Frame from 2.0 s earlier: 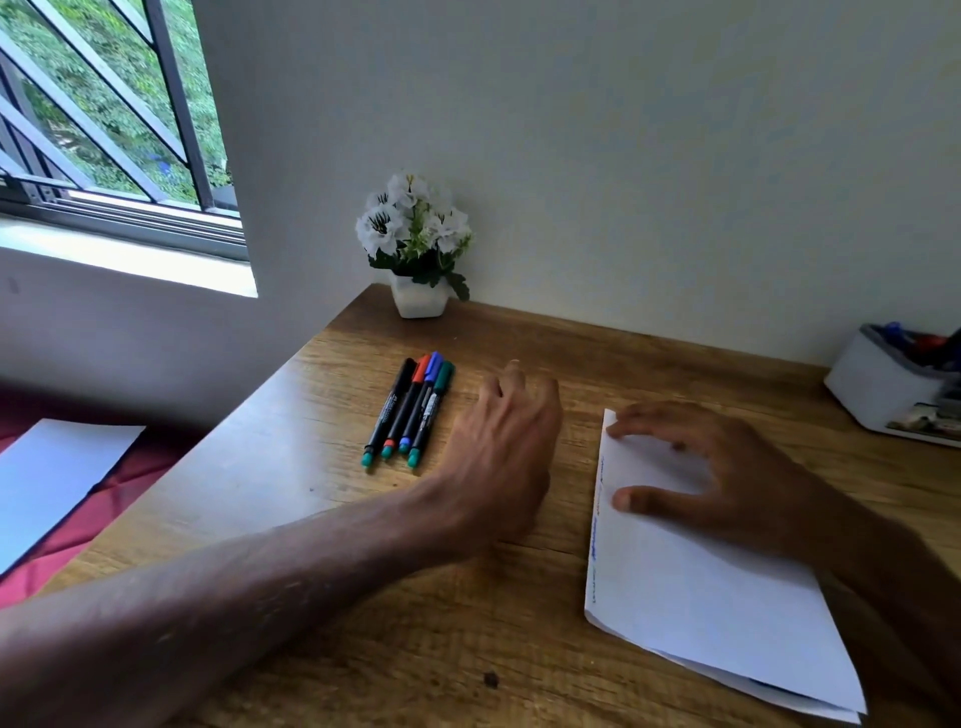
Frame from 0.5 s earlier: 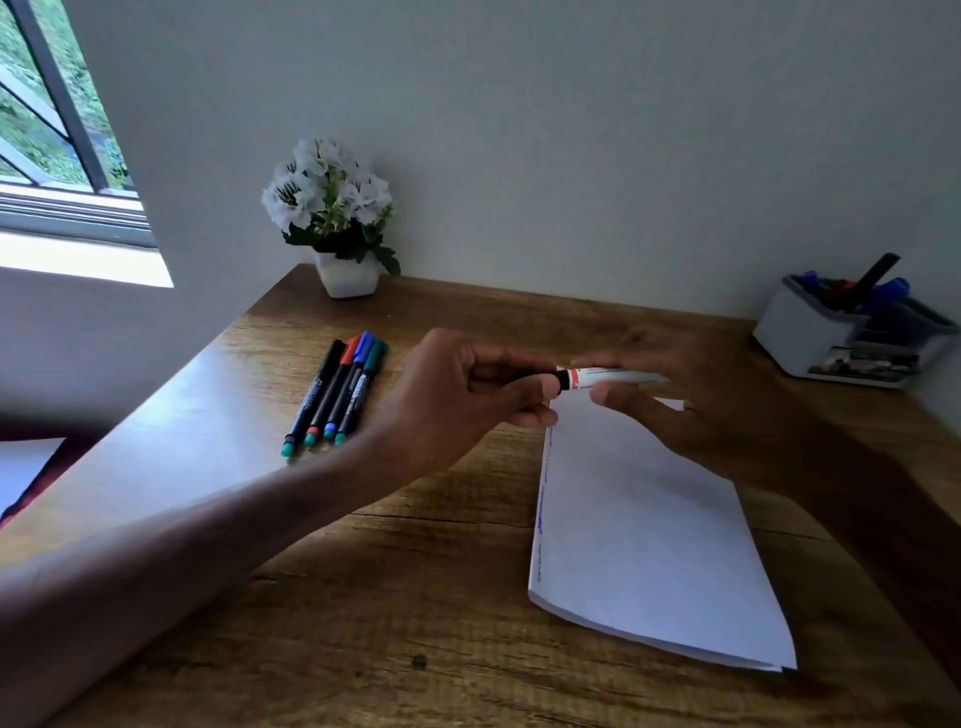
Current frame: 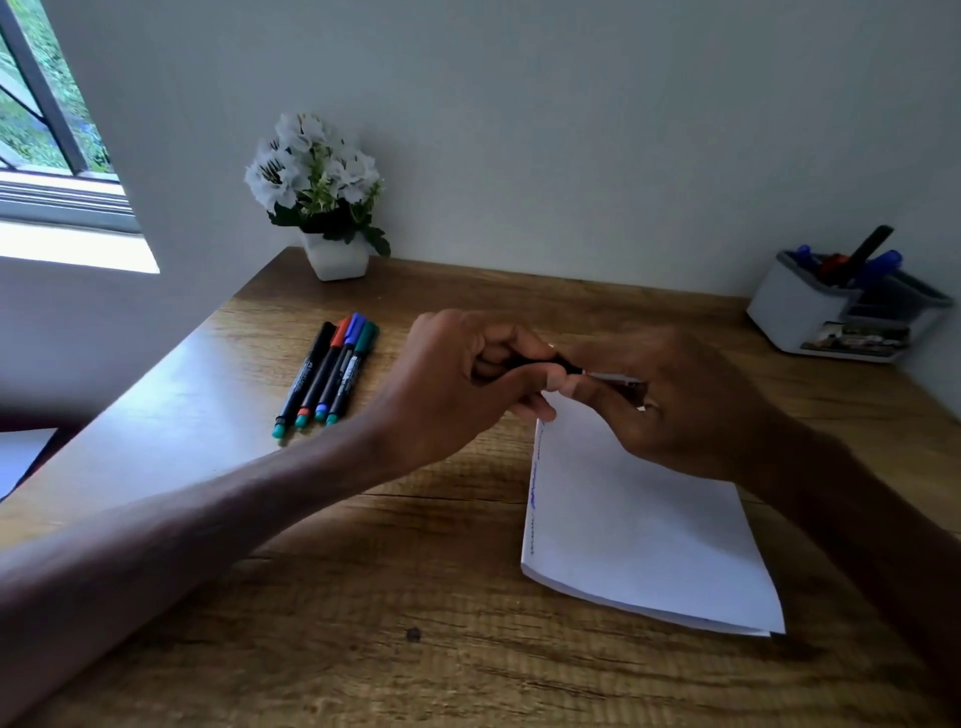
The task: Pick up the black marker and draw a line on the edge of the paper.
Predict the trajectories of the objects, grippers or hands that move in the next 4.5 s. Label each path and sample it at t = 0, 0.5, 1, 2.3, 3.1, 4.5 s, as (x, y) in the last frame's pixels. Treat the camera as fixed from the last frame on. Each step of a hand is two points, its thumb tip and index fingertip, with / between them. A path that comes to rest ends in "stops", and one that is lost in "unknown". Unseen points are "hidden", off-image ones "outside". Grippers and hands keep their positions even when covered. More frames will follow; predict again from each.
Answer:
white whiteboard marker (black ink): (601, 380) (625, 372) (663, 316) (636, 379) (629, 375) (657, 339)
black marker cap: (538, 365) (529, 362) (494, 345) (513, 404) (513, 404) (508, 391)
folded white paper: (638, 510) (638, 510) (641, 495) (677, 547) stops
left hand: (555, 377)/(554, 370) (545, 373)/(545, 361) (549, 379)/(529, 364) (580, 495)/(570, 385) (578, 498)/(569, 387) (586, 452)/(561, 385)
right hand: (557, 376)/(539, 366) (557, 381)/(550, 355) (632, 327)/(605, 288) (580, 412)/(583, 414) (574, 407)/(585, 409) (597, 360)/(594, 364)

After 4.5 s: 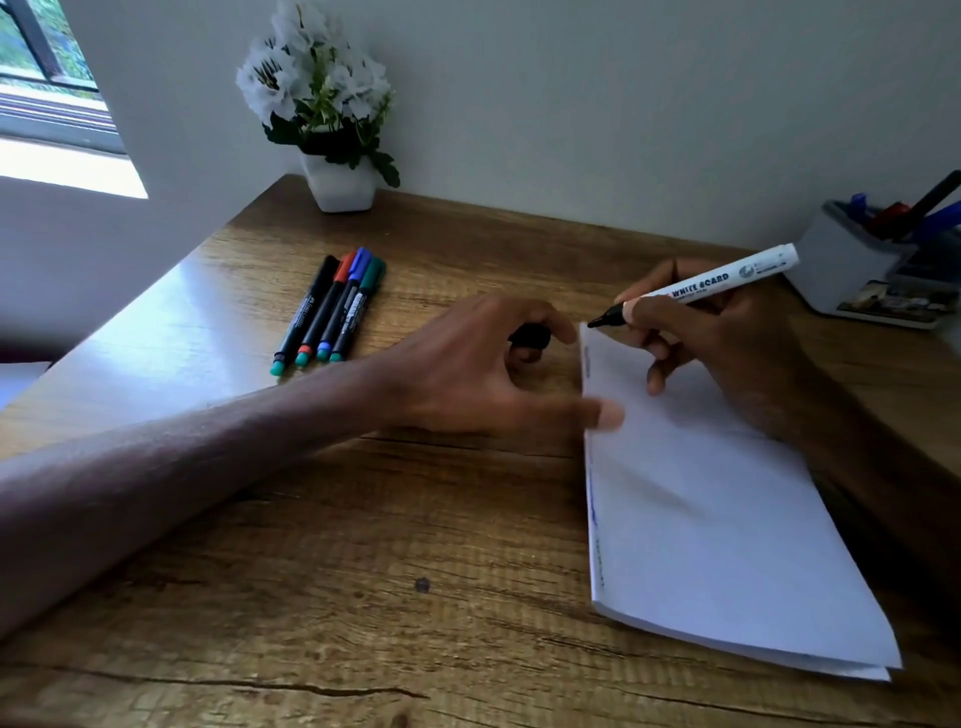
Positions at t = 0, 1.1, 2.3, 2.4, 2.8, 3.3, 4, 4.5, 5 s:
white whiteboard marker (black ink): (697, 287) (706, 270) (674, 271) (677, 267) (672, 286) outside outside outside outside
black marker cap: (529, 336) (560, 298) (570, 281) (570, 273) (620, 263) outside outside outside outside
left hand: (614, 404)/(585, 333) (545, 315)/(571, 277) (561, 299)/(577, 276) (560, 292)/(566, 268) (606, 286)/(582, 250) (696, 278)/(683, 299) (690, 288)/(681, 290) (672, 286)/(667, 291) (661, 293)/(664, 298)
right hand: (626, 308)/(623, 312) (663, 283)/(643, 273) (622, 279)/(609, 275) (632, 279)/(617, 262) (619, 305)/(615, 269) outside outside outside outside

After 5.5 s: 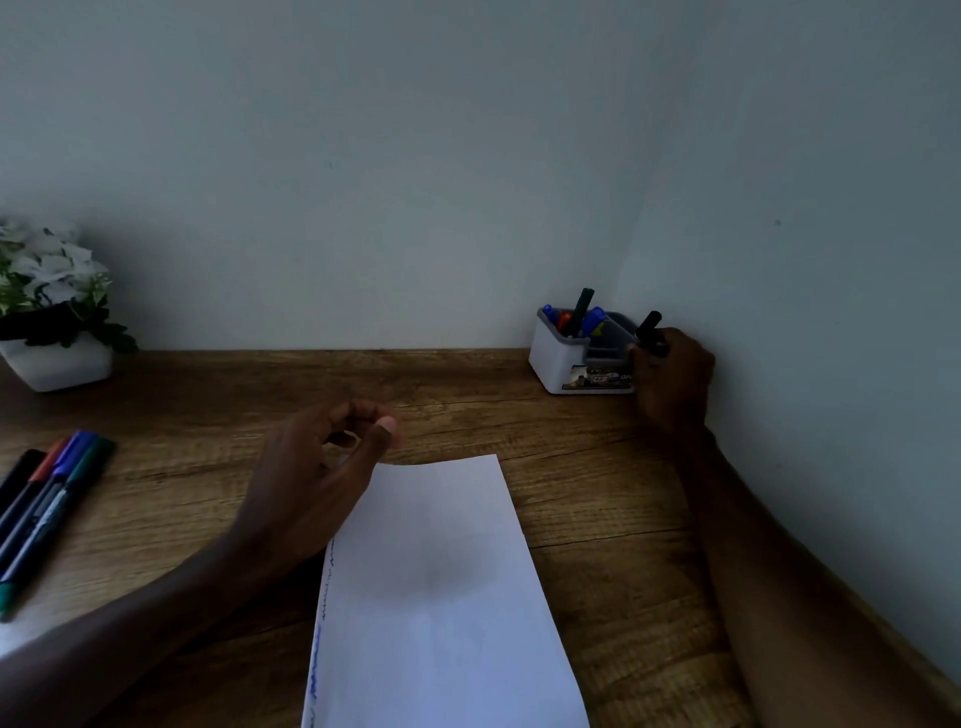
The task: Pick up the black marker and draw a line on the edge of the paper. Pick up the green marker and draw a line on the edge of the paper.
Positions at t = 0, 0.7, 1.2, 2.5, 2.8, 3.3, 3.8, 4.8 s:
green marker with black barrel: (56, 521) (56, 521) (56, 521) (56, 521) (56, 521) (38, 547) (21, 575) (275, 491)
green marker cap: (95, 458) (95, 458) (95, 458) (95, 458) (95, 458) hidden hidden (336, 399)
grey pen holder: (587, 353) (561, 351) (538, 345) (561, 344) stops
left hand: (387, 423)/(396, 421) (387, 423)/(398, 424) (388, 420)/(399, 424) (386, 425)/(400, 428) (381, 423)/(393, 424) (191, 439)/(184, 425) (82, 445)/(57, 432) (302, 431)/(308, 453)
right hand: (635, 348)/(648, 335) (606, 342)/(619, 326) (578, 339)/(596, 321) (604, 338)/(614, 349) (564, 344)/(564, 360) (284, 493)/(320, 512) (282, 497)/(323, 516) (326, 388)/(313, 436)

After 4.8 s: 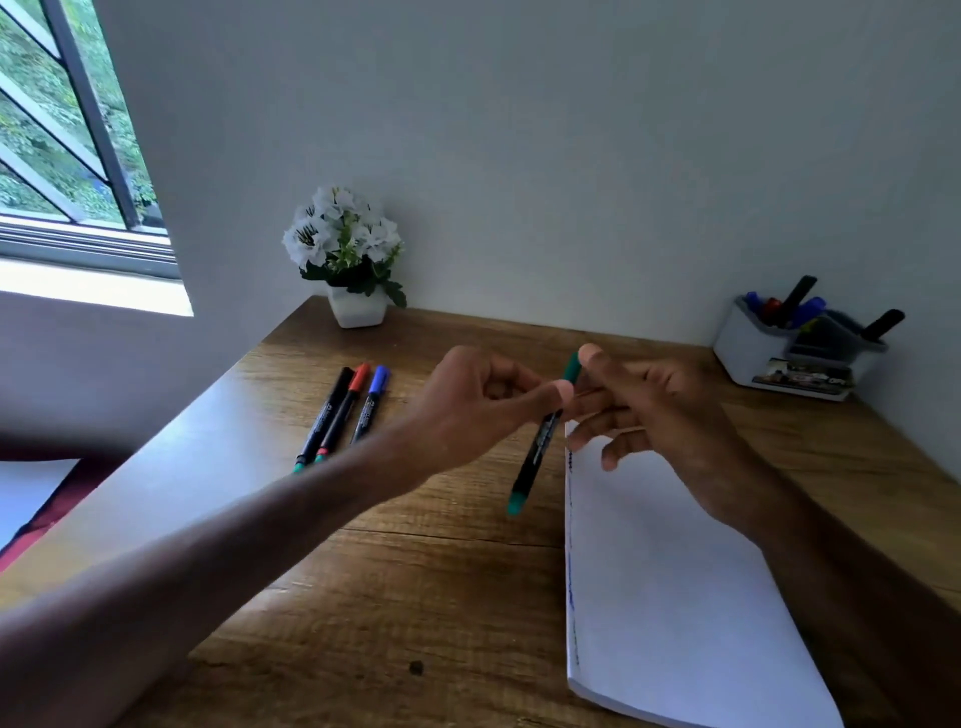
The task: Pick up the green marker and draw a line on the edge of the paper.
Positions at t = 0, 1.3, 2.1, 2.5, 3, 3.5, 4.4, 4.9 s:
green marker with black barrel: (544, 432) (648, 429) (675, 451) (670, 537) (675, 541) (669, 543) (666, 528) (676, 511)
green marker cap: (572, 368) (515, 351) hidden hidden hidden hidden hidden hidden
folded white paper: (679, 578) (679, 578) (643, 543) (625, 522) (638, 530) stops
left hand: (567, 388)/(561, 408) (510, 326)/(528, 318) (569, 520)/(569, 449) (571, 512)/(572, 439) stops
right hand: (589, 354)/(564, 395) (621, 383)/(604, 376) (598, 436)/(568, 468) (574, 579)/(570, 572) (578, 588)/(567, 592) (569, 587)/(561, 590) (574, 564)/(566, 570) (585, 532)/(576, 544)

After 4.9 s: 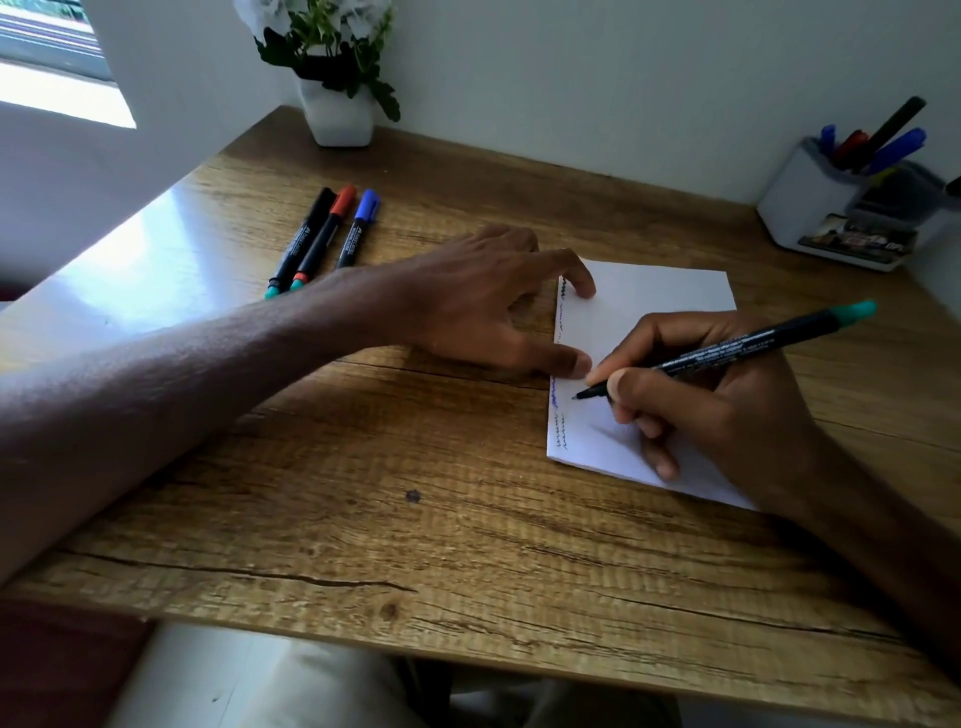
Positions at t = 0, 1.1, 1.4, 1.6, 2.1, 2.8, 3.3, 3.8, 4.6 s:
green marker with black barrel: (725, 351) (762, 285) (796, 280) (793, 278) (767, 290) (756, 287) (711, 255) (761, 243) outside
green marker cap: hidden (579, 234) (590, 227) (596, 229) (604, 236) (645, 250) (619, 227) (702, 221) outside
left hand: (589, 356)/(595, 284) (569, 185)/(598, 200) (565, 198)/(590, 218) (570, 201)/(596, 220) (579, 208)/(606, 226) (614, 229)/(638, 242) (592, 205)/(612, 211) (666, 206)/(665, 209) (747, 292)/(754, 273)
right hand: (607, 377)/(597, 388) (689, 287)/(666, 267) (708, 272)/(693, 259) (706, 269)/(696, 258) (696, 275)/(692, 260) (670, 294)/(681, 266) (666, 273)/(671, 234) (703, 257)/(722, 216) outside

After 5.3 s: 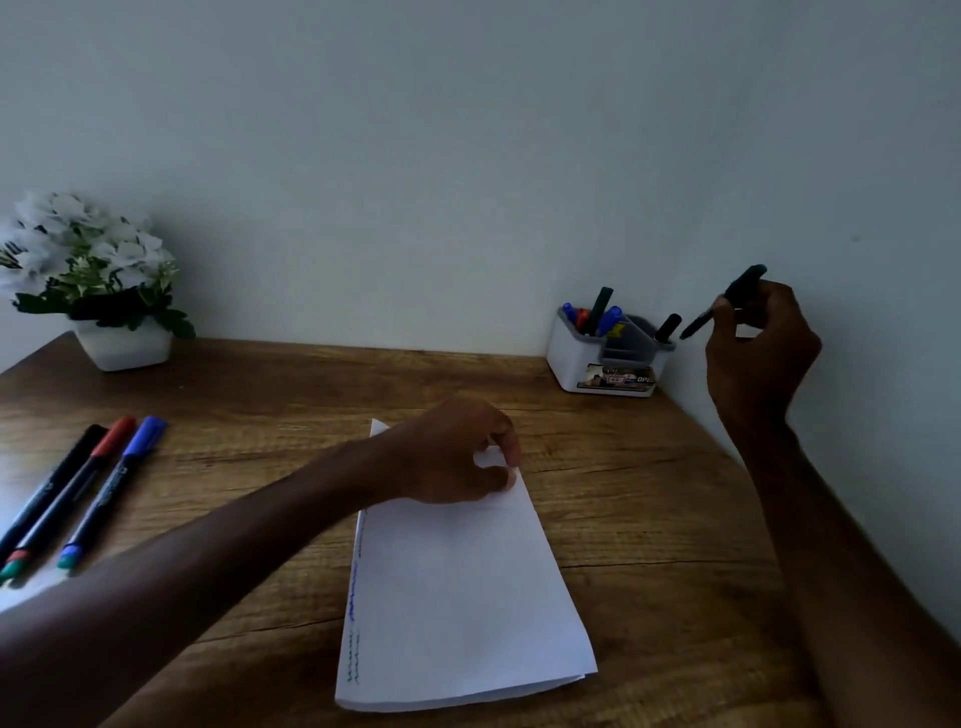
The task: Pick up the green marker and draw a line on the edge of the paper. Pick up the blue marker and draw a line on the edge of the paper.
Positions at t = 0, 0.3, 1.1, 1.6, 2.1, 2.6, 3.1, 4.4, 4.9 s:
green marker with black barrel: (725, 302) (702, 318) (675, 337) stops
green marker cap: (746, 281) (723, 302) (680, 332) stops
blue marker with black barrel: (111, 491) (111, 491) (111, 491) (111, 491) (111, 491) (161, 497) (206, 502) (390, 472) (411, 444)
blue marker cap: (146, 437) (146, 437) (146, 437) (146, 437) (146, 437) (203, 442) (255, 447) (355, 457) (327, 435)
left hand: (512, 470)/(520, 455) (515, 473)/(522, 458) (515, 469)/(521, 455) (511, 467)/(519, 458) (454, 405)/(463, 404) (203, 443)/(162, 436) (220, 480)/(223, 434) (341, 480)/(352, 456) (308, 443)/(313, 461)
right hand: (726, 297)/(740, 287) (706, 315)/(714, 305) (690, 342)/(700, 320) (675, 348)/(684, 347) (474, 379)/(498, 412) (319, 500)/(366, 537) (319, 508)/(366, 538) (355, 479)/(352, 477) (420, 418)/(394, 435)

